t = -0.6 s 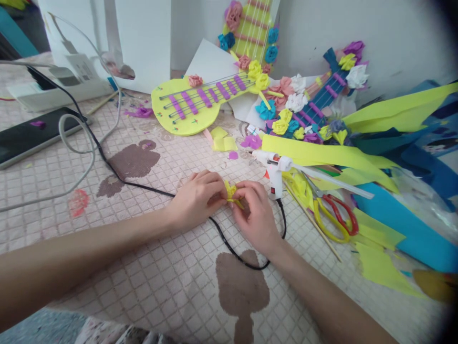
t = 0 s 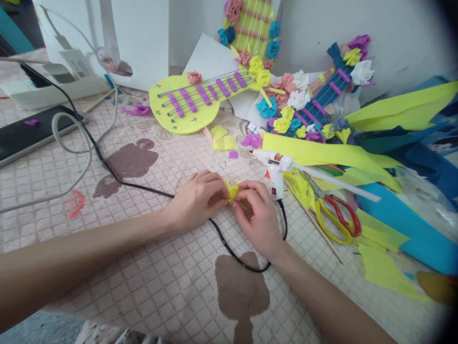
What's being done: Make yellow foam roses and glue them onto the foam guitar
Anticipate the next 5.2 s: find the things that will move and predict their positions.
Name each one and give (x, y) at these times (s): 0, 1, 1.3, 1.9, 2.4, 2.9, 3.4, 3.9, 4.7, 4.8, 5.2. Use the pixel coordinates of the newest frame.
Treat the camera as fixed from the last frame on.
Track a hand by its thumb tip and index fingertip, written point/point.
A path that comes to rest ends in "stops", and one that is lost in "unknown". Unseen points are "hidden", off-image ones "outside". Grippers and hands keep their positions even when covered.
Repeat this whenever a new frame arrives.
small yellow foam rose: (233, 192) (236, 193) (233, 192) (232, 195) (230, 194) (227, 190) (209, 173) (211, 179) (213, 184) (213, 185) (215, 188)
left hand: (226, 200)/(227, 199) (228, 198)/(230, 191) (228, 198)/(238, 183) (226, 202)/(239, 185) (225, 200)/(236, 178) (220, 196)/(232, 172) (204, 180)/(212, 153) (205, 187)/(214, 159) (207, 191)/(216, 164) (207, 192)/(216, 164) (209, 195)/(219, 168)
right hand: (239, 203)/(236, 203) (244, 201)/(245, 188) (243, 200)/(243, 188) (249, 198)/(249, 188) (260, 203)/(259, 205) (270, 200)/(267, 219) (273, 199)/(253, 208) (259, 206)/(262, 217) (265, 207)/(254, 215) (267, 205)/(256, 214) (250, 215)/(254, 214)

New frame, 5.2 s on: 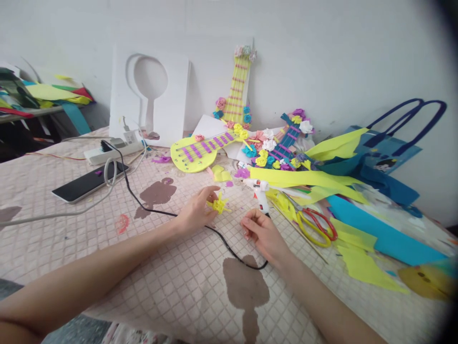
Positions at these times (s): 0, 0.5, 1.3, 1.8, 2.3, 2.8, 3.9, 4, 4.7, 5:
small yellow foam rose: (219, 204) (222, 210) (224, 213) (223, 215) (226, 216) (227, 218) (226, 217) (225, 216) (219, 207) (220, 212)
left hand: (215, 211)/(221, 191) (217, 216)/(225, 195) (217, 219)/(225, 198) (218, 221)/(227, 200) (220, 223)/(229, 200) (220, 224)/(231, 203) (221, 223)/(230, 201) (220, 222)/(229, 200) (215, 213)/(221, 192) (217, 218)/(225, 197)
right hand: (243, 218)/(247, 220) (243, 218)/(245, 227) (240, 220)/(250, 233) (244, 215)/(243, 226) (246, 216)/(243, 206) (246, 214)/(245, 218) (242, 218)/(237, 220) (244, 217)/(242, 222) (260, 207)/(256, 216) (259, 207)/(254, 220)

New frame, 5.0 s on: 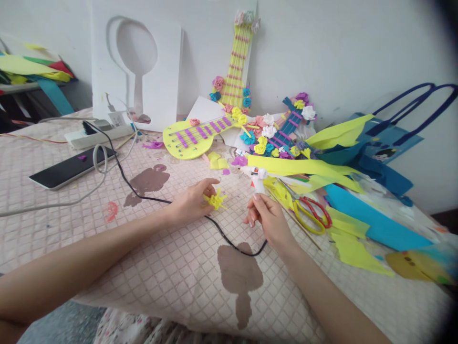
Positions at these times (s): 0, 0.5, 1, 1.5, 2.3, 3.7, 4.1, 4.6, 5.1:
small yellow foam rose: (215, 201) (216, 203) (216, 201) (217, 197) (215, 195) (227, 206) stops
wooden skewer: (297, 223) (297, 223) (297, 223) (297, 223) (301, 204) (245, 212) (244, 215) (246, 213) (246, 221)
left hand: (211, 206)/(220, 184) (211, 210)/(220, 193) (205, 202)/(217, 193) (207, 194)/(214, 189) (207, 193)/(213, 186) (191, 169)/(193, 163) (218, 206)/(217, 204) (215, 203)/(217, 203) (214, 200)/(218, 203)
right hand: (255, 196)/(250, 208) (251, 198)/(247, 208) (274, 200)/(273, 197) (284, 197)/(284, 203) (286, 214)/(283, 215) (240, 213)/(242, 220) (236, 214)/(240, 221) (243, 213)/(240, 215) (241, 219)/(234, 217)

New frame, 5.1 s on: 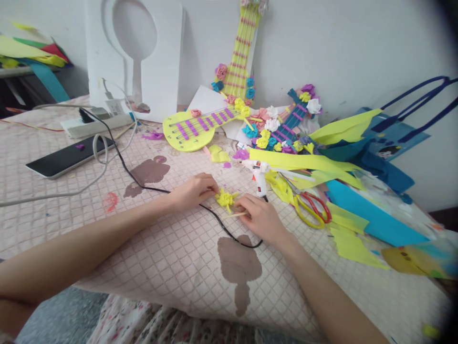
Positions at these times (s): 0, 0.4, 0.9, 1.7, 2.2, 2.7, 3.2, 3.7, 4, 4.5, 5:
left hand: (215, 192)/(218, 195) (212, 188)/(220, 188) (219, 205)/(224, 203) (226, 207)/(225, 204) (231, 207)/(228, 203) (226, 202)/(228, 204) (230, 204)/(227, 204) (227, 202)/(225, 205) (229, 206)/(226, 205) (226, 204)/(226, 205) (221, 203)/(222, 205)
right hand: (241, 212)/(235, 210) (234, 212)/(233, 211) (233, 213)/(230, 213) (232, 212)/(230, 213) (231, 211)/(230, 210) (233, 210)/(232, 210) (234, 210)/(232, 210) (234, 210)/(233, 210) (235, 211)/(233, 211) (233, 208)/(235, 202) (240, 205)/(240, 208)

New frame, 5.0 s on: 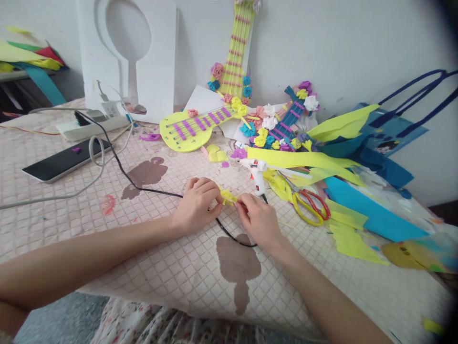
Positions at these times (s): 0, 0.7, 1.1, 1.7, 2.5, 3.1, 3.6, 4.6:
right hand: (238, 204)/(238, 207) (235, 207)/(233, 207) (225, 212)/(226, 207) (228, 207)/(227, 208) (227, 213)/(229, 213) (230, 212)/(229, 214) (231, 212)/(228, 210) (230, 212)/(229, 215)

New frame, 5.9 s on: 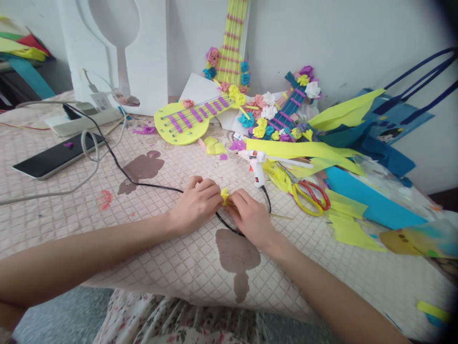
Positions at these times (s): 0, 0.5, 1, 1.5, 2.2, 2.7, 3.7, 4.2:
small yellow foam rose: (225, 196) (227, 196) (221, 194) (219, 191) stops
wooden skewer: (257, 211) (289, 204) hidden hidden (281, 191) stops
white hot glue gun: (255, 160) (255, 160) (255, 160) (269, 166) (253, 197) stops
left hand: (223, 201)/(219, 204) (222, 199)/(220, 200) (214, 197)/(214, 198) (209, 192)/(212, 195) stops
right hand: (229, 207)/(229, 206) (284, 203)/(285, 205) (267, 180)/(271, 172) (263, 183)/(268, 192) (253, 218)/(255, 221) (251, 217)/(254, 222) (251, 216)/(256, 222) (254, 217)/(255, 218)

